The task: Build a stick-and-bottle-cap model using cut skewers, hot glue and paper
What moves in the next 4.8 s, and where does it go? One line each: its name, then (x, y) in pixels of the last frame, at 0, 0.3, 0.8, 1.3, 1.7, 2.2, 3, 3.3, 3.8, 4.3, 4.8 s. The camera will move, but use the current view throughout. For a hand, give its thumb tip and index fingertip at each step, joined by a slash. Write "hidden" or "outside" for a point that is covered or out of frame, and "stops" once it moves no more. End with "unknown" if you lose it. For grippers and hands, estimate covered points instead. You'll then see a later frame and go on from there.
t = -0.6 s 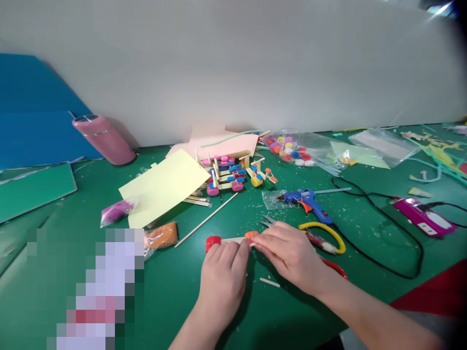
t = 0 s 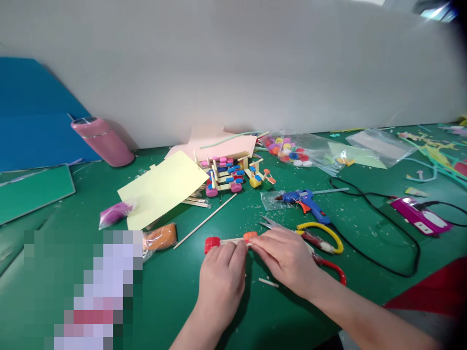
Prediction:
scissors with red and yellow handles: (309, 243) (309, 243) (309, 243) (309, 243) (309, 243) (307, 245) (300, 255) (293, 268) (292, 277) (292, 277) (294, 282)
short wooden stick: (249, 244) (253, 248) (277, 231) (269, 247) (258, 255) (241, 238) (239, 245) (240, 248) (237, 253) (239, 254) (244, 258)
left hand: (242, 255)/(249, 246) (246, 256)/(254, 250) (236, 248)/(243, 239) (199, 240)/(201, 239) (255, 252)/(261, 267) (239, 237)/(251, 241) (238, 245)/(249, 251) (239, 250)/(248, 254) (240, 254)/(248, 250) (243, 257)/(252, 256) (244, 264)/(256, 266)
right hand: (256, 248)/(248, 250) (259, 249)/(254, 254) (281, 233)/(274, 237) (271, 249)/(271, 257) (262, 253)/(256, 254) (311, 245)/(304, 230) (306, 265)/(298, 236) (297, 299)/(287, 241) (297, 312)/(286, 249) (294, 313)/(283, 249) (287, 308)/(295, 283)

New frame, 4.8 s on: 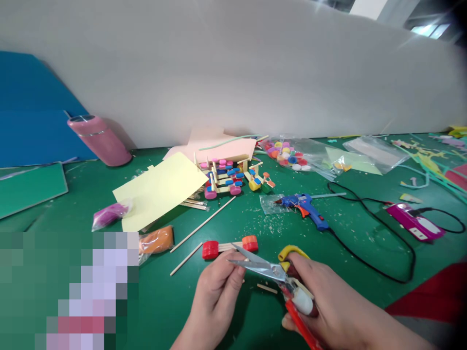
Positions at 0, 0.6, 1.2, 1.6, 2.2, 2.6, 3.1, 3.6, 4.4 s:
scissors with red and yellow handles: (294, 288) (292, 284) (295, 284) (295, 284) (297, 290) (298, 274) (296, 283) (298, 290) (305, 246)
short wooden stick: (244, 262) (247, 262) (243, 260) (243, 259) (245, 267) (247, 260) (243, 257) (229, 249) (207, 237)
left hand: (244, 269)/(256, 271) (246, 267)/(257, 274) (243, 264)/(250, 264) (242, 266)/(251, 268) (247, 270)/(253, 281) (246, 263)/(253, 264) (241, 260)/(248, 263) (246, 266)/(254, 279) (207, 247)/(208, 237)
right hand: (287, 315)/(295, 289) (278, 301)/(289, 286) (287, 308)/(293, 283) (284, 308)/(293, 285) (285, 307)/(292, 290) (285, 290)/(296, 278) (288, 303)/(298, 285) (287, 311)/(298, 294) (301, 258)/(295, 246)

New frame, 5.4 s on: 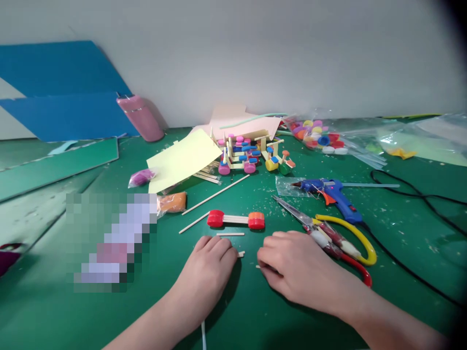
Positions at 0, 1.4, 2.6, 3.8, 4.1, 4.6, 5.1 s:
short wooden stick: (241, 255) (242, 248) (241, 246) (247, 252) (248, 253) (251, 235) (238, 229)
short wooden stick: hidden (242, 250) (239, 249) (243, 251) (244, 251) (246, 234) (233, 231)
short wooden stick: (231, 234) (243, 243) hidden hidden (243, 252) (244, 235) (230, 231)
left hand: (234, 257)/(235, 264) (230, 245)/(238, 255) (235, 248)/(246, 250) (251, 246)/(253, 263) (254, 246)/(262, 260) (256, 250)/(263, 266) (238, 237)/(244, 242)
right hand: (266, 265)/(272, 272) (254, 248)/(254, 252) (243, 243)/(244, 249) (243, 241)/(235, 237) (246, 235)/(239, 231) (242, 240)/(235, 244) (258, 223)/(246, 220)

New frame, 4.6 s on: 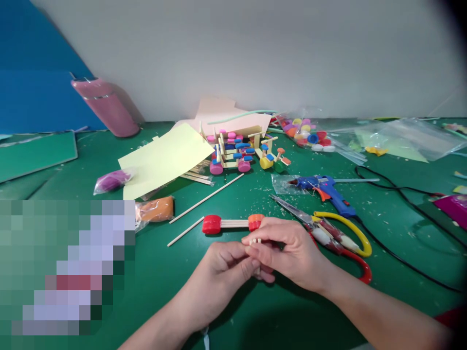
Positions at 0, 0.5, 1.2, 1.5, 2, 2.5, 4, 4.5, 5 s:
short wooden stick: (259, 241) (242, 235) (239, 242) (239, 239) (242, 240) (243, 242) (242, 238) (245, 243) (240, 243)
short wooden stick: (255, 241) (237, 238) hidden hidden hidden hidden (238, 239) (242, 244) hidden
short wooden stick: (251, 242) (232, 238) hidden hidden hidden hidden (235, 240) (240, 245) hidden
left hand: (266, 258)/(276, 275) (243, 244)/(250, 249) (245, 245)/(247, 260) (248, 247)/(249, 261) (248, 247)/(250, 261) (247, 245)/(247, 263) (244, 244)/(245, 253) (246, 249)/(246, 266) (241, 252)/(239, 268)
right hand: (251, 249)/(242, 254) (266, 227)/(252, 224) (246, 243)/(236, 240) (248, 244)/(234, 244) (245, 245)/(235, 241) (245, 247)/(235, 246) (259, 232)/(247, 230) (242, 255)/(236, 244) (235, 251)/(234, 251)

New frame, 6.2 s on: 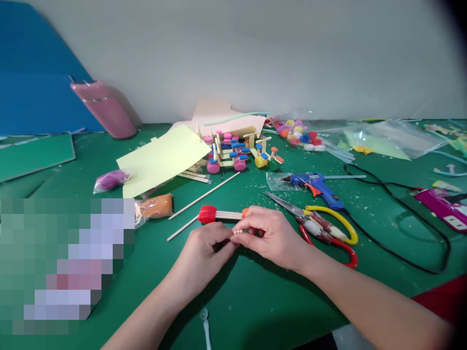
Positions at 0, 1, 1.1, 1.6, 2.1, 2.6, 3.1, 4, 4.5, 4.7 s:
short wooden stick: (240, 231) (239, 235) (239, 235) (244, 253) (250, 266) (249, 259) (246, 256) (237, 230) (245, 250) (248, 255)
short wooden stick: hidden hidden hidden hidden (247, 266) (244, 257) (243, 255) (233, 227) stops
short wooden stick: hidden hidden hidden hidden (243, 265) (240, 256) (239, 255) (232, 221) (216, 223) (216, 223)
left hand: (237, 240)/(234, 256) (237, 241)/(231, 261) (238, 239)/(230, 261) (252, 250)/(238, 269) (257, 251)/(244, 275) (255, 251)/(244, 273) (252, 247)/(238, 272) (233, 235)/(235, 239) (250, 239)/(245, 266) (252, 246)/(252, 261)
right hand: (234, 239)/(233, 237) (233, 243)/(232, 243) (233, 242)/(231, 240) (235, 245)/(238, 250) (239, 242)/(237, 249) (252, 218)/(236, 237) (252, 232)/(238, 239) (259, 208)/(249, 218) (246, 227)/(252, 242) (246, 229)/(251, 242)

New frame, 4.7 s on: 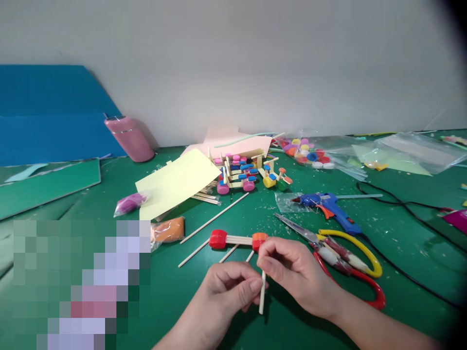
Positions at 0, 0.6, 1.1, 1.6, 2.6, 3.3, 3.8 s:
short wooden stick: (263, 291) (265, 294) (265, 283) (259, 275) (245, 264) (293, 222) (288, 220)
left hand: (266, 281)/(267, 297) (269, 285)/(267, 295) (267, 278)/(266, 289) (262, 275)/(259, 286) (250, 263)/(246, 272) (290, 229)/(291, 237) (282, 227)/(283, 231)
right hand: (259, 261)/(265, 275) (259, 270)/(256, 282) (257, 259)/(257, 272) (269, 241)/(259, 226) (340, 216)/(337, 217) (338, 218)/(332, 214) (337, 214)/(335, 220)

